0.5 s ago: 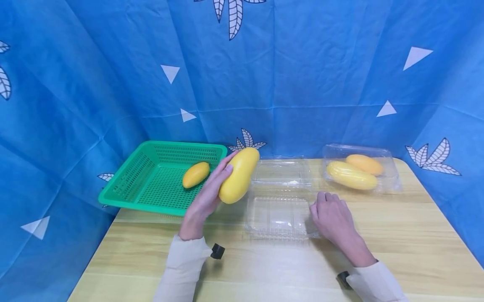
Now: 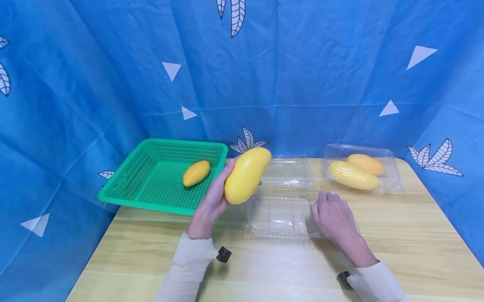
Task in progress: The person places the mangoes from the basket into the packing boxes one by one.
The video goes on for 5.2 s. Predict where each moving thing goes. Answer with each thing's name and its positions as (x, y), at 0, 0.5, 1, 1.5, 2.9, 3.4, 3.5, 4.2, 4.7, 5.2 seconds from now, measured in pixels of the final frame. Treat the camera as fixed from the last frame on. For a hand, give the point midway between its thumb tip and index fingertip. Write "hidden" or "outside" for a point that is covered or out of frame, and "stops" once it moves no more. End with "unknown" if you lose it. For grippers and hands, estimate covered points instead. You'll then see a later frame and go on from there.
large yellow mango: (247, 175) (253, 179) (267, 190) (274, 199) (281, 219) (281, 223) (280, 223) (280, 222) (276, 219) (276, 219)
left hand: (237, 157) (244, 160) (261, 174) (275, 187) (283, 218) (285, 219) (284, 221) (282, 219) (266, 195) (238, 161)

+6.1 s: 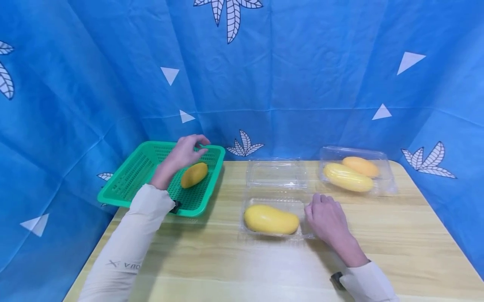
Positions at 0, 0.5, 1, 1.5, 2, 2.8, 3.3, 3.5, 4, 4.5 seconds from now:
small orange-yellow mango: (194, 175) (194, 175) (195, 175) (195, 175) (195, 175) (198, 168) (205, 165) (210, 162) (223, 160) (232, 160)
left hand: (204, 147) (201, 154) (200, 168) (199, 173) (198, 174) (201, 166) (208, 162) (212, 158) (223, 151) (229, 151)

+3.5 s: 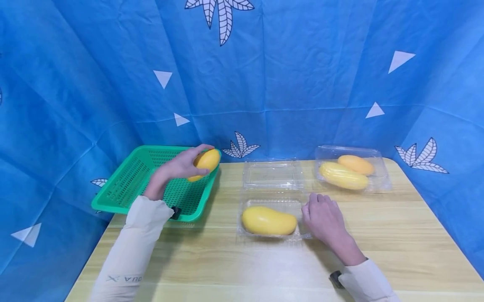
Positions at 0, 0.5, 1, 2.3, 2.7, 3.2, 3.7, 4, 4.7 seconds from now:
small orange-yellow mango: (205, 164) (218, 162) (227, 163) (262, 181) (275, 191) (282, 203) stops
left hand: (208, 161) (219, 153) (225, 153) (262, 178) (274, 189) (282, 199) (284, 202) (282, 201) (275, 196)

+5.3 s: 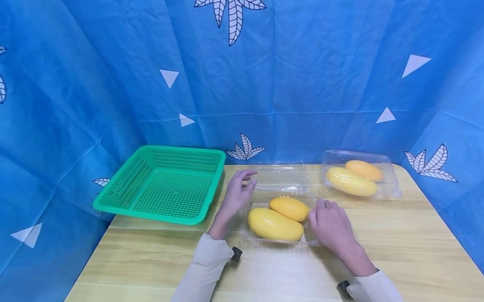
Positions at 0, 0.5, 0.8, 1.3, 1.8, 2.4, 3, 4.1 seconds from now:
left hand: (253, 177) (245, 175) (245, 179) (247, 180) (247, 179) (248, 175) (249, 175) (247, 193)

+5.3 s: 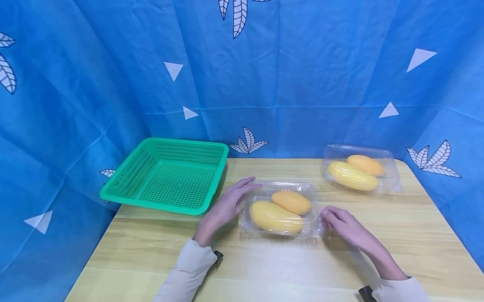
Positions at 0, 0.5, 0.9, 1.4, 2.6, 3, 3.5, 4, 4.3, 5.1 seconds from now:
large yellow mango: (276, 217) (276, 217) (276, 217) (276, 217) (275, 214) (275, 205) (276, 195) (276, 191) stops
small orange-yellow mango: (291, 202) (291, 202) (291, 202) (291, 202) (290, 199) (289, 191) (289, 182) (288, 178) stops
clear plastic clamshell box: (281, 210) (281, 209) (281, 210) (280, 210) (280, 208) (280, 199) (280, 189) (280, 184) stops
left hand: (247, 194) (250, 194) (275, 212) (304, 250) (310, 233) (309, 221) (309, 210) (309, 205) stops
right hand: (321, 218) (319, 225) (319, 228) (318, 229) (317, 224) (316, 213) (316, 203) (315, 198) stops

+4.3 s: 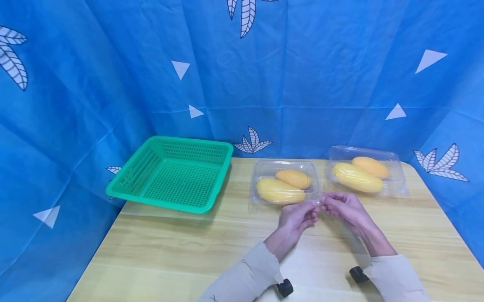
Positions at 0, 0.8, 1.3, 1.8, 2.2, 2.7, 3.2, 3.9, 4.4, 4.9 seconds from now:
left hand: (314, 205) (315, 204) (314, 204) (301, 202) (288, 203) (273, 203) (257, 199) (254, 188) stops

